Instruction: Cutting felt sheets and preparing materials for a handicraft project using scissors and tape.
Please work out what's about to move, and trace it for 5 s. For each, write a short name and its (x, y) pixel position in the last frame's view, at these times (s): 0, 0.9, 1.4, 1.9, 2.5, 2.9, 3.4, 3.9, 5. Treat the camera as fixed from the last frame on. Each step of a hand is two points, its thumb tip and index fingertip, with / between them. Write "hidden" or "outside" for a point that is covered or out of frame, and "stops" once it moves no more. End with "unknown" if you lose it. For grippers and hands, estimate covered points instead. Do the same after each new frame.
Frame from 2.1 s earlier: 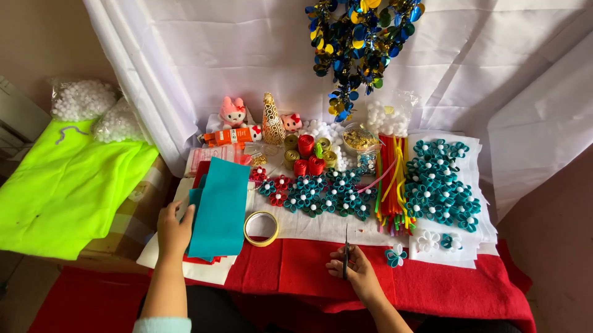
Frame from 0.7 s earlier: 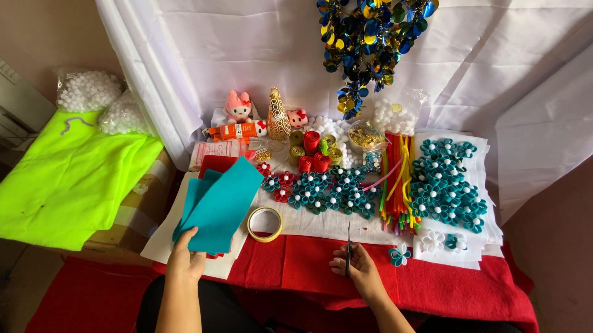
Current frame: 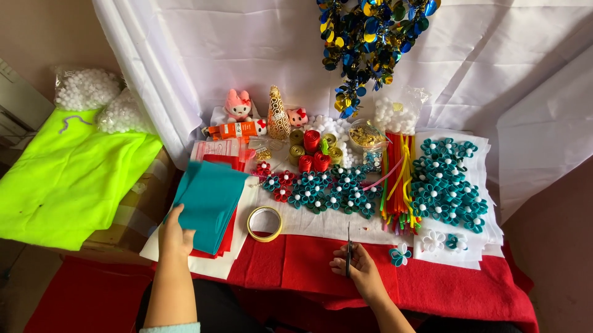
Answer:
black-handled scissors: (348, 253) (348, 252) (348, 252) (348, 251) (327, 242) (264, 233) (245, 220) (250, 222) (367, 246)
folded teal felt: (208, 204) (216, 205) (217, 205) (218, 204) (210, 200) (209, 197) (209, 200) (209, 201) (215, 219)
red felt square: hidden hidden hidden hidden (213, 241) (213, 241) (213, 241) (215, 240) (321, 254)
left hand: (180, 206)/(181, 209) (181, 223)/(184, 228) (186, 221)/(191, 227) (186, 222)/(191, 225) (170, 212)/(183, 210) (170, 214)/(183, 210) (171, 216)/(185, 212) (169, 216)/(183, 212) (190, 239)/(176, 230)
right hand: (339, 261)/(341, 249) (340, 261)/(342, 249) (340, 260)/(342, 248) (339, 260)/(342, 248) (319, 245)/(316, 237) (257, 235)/(250, 225) (240, 232)/(242, 220) (241, 224)/(237, 223) (356, 252)/(354, 240)

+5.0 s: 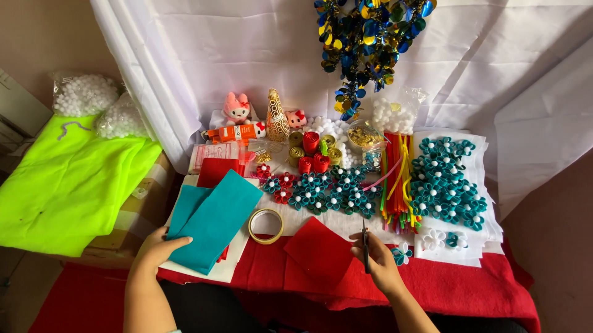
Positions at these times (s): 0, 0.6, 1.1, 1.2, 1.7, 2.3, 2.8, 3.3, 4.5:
black-handled scissors: (365, 244) (368, 255) (367, 256) (367, 256) (367, 256) (364, 257) (379, 253) (406, 258) (420, 258)
folded teal felt: (213, 221) (213, 216) (212, 220) (215, 220) (216, 231) (213, 197) (212, 206) stops
red felt square: (319, 251) (319, 251) (319, 251) (319, 251) (319, 251) (319, 251) (319, 251) (365, 285) (308, 255)
left hand: (189, 241)/(175, 233) (186, 206)/(185, 205) (198, 228)/(177, 220) (194, 227)/(182, 211) (191, 227)/(193, 215) (191, 202)/(192, 192) (218, 218)/(212, 207) (321, 261)/(334, 258) (295, 257)/(302, 244)
right hand: (354, 250)/(352, 239) (358, 259)/(355, 250) (357, 259)/(355, 251) (357, 259)/(354, 251) (356, 259)/(354, 251) (354, 261)/(352, 252) (373, 254)/(362, 249) (404, 267)/(374, 246) (401, 266)/(387, 242)

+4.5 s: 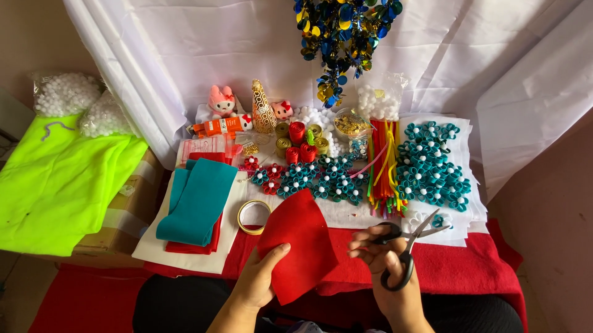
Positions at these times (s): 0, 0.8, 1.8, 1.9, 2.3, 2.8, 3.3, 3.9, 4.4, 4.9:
black-handled scissors: (405, 244) (407, 252) (409, 257) (398, 255) (393, 239) (408, 235) (382, 242) (381, 250) (384, 244) (384, 236)
red felt square: (297, 246) (302, 259) (302, 262) (304, 264) (311, 274) (286, 260) (284, 257) (316, 278) (306, 260) (347, 243)
left hand: (283, 249)/(291, 236) (287, 266)/(293, 261) (286, 270)/(287, 279) (288, 272)/(292, 274) (293, 282)/(298, 280) (269, 268)/(277, 256) (268, 264)/(276, 251) (297, 260)/(311, 235) (292, 259)/(303, 234) (324, 304)/(326, 294)
right hand: (387, 252)/(373, 229) (384, 261)/(370, 261) (376, 265)/(375, 233) (360, 265)/(370, 235) (355, 243)/(369, 219) (370, 236)/(384, 219) (356, 252)/(366, 230) (352, 262)/(359, 247) (358, 258)/(359, 235) (358, 246)/(366, 236)

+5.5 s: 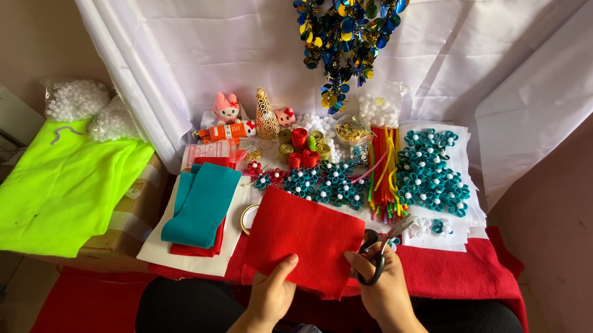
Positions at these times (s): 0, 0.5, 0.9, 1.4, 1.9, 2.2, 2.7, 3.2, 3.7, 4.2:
black-handled scissors: (380, 248) (359, 259) (375, 253) (383, 233) (380, 237) (380, 236) (376, 245) (367, 257) (336, 296) (332, 292)
red felt square: (304, 241) (290, 233) (281, 233) (294, 241) (311, 248) (304, 237) (287, 227) (302, 225) (281, 226) (286, 230)
left hand: (296, 272)/(297, 258) (285, 262)/(281, 247) (268, 253)/(268, 231) (304, 297)/(299, 246) (303, 277)/(296, 245) (293, 255)/(306, 259) (258, 236)/(301, 220) (294, 248)/(299, 233) (311, 257)/(304, 243) (315, 260)/(300, 242)
right hand: (351, 258)/(366, 260) (327, 285)/(340, 242) (343, 266)/(351, 242) (349, 240)/(361, 223) (343, 242)/(356, 221) (345, 242)/(358, 220) (340, 256)/(349, 227) (345, 273)/(343, 249) (320, 323)/(316, 295) (312, 311)/(314, 296)

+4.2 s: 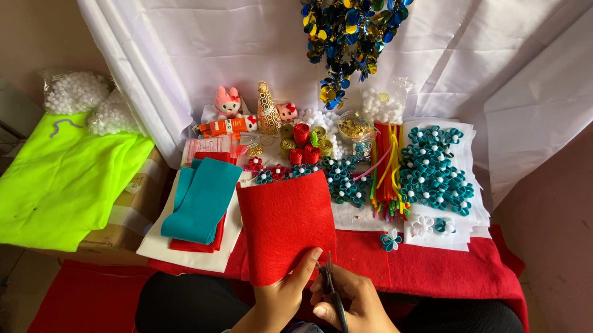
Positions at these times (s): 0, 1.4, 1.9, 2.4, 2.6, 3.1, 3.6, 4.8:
black-handled scissors: (334, 289) (333, 285) (331, 283) (331, 280) (331, 280) (331, 279) (332, 282) (334, 276)
red felt square: (287, 226) (287, 226) (289, 226) (289, 227) (288, 227) (289, 227) (289, 227) (296, 234)
right hand: (313, 308)/(316, 292) (314, 305)/(318, 297) (311, 303)/(320, 301) (310, 301)/(321, 301) (310, 301)/(322, 301) (311, 300)/(323, 301) (313, 303)/(322, 305) (315, 296)/(323, 297)

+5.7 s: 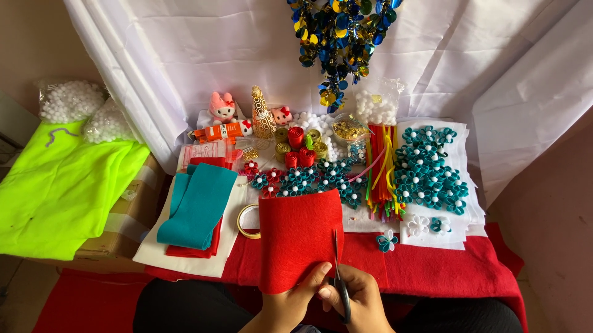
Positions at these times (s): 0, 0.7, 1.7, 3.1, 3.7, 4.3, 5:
black-handled scissors: (338, 273) (339, 271) (343, 266) (347, 261) (348, 261) (353, 257) (337, 244)
red felt square: (300, 240) (303, 239) (306, 244) (310, 252) (310, 252) (313, 255) (306, 239)
thin red felt strip: hidden hidden hidden hidden hidden (356, 222) (344, 213)
left hand: (324, 269)/(319, 265) (327, 271)/(322, 262) (330, 273)/(318, 253) (333, 280)/(320, 252) (332, 280)/(323, 258) (339, 286)/(327, 259) (322, 266)/(318, 249)
right hand: (319, 290)/(322, 290) (319, 288)/(320, 287) (324, 281)/(323, 283) (331, 275)/(328, 280) (332, 276)/(330, 281) (336, 269)/(330, 263) (326, 252)/(325, 263)

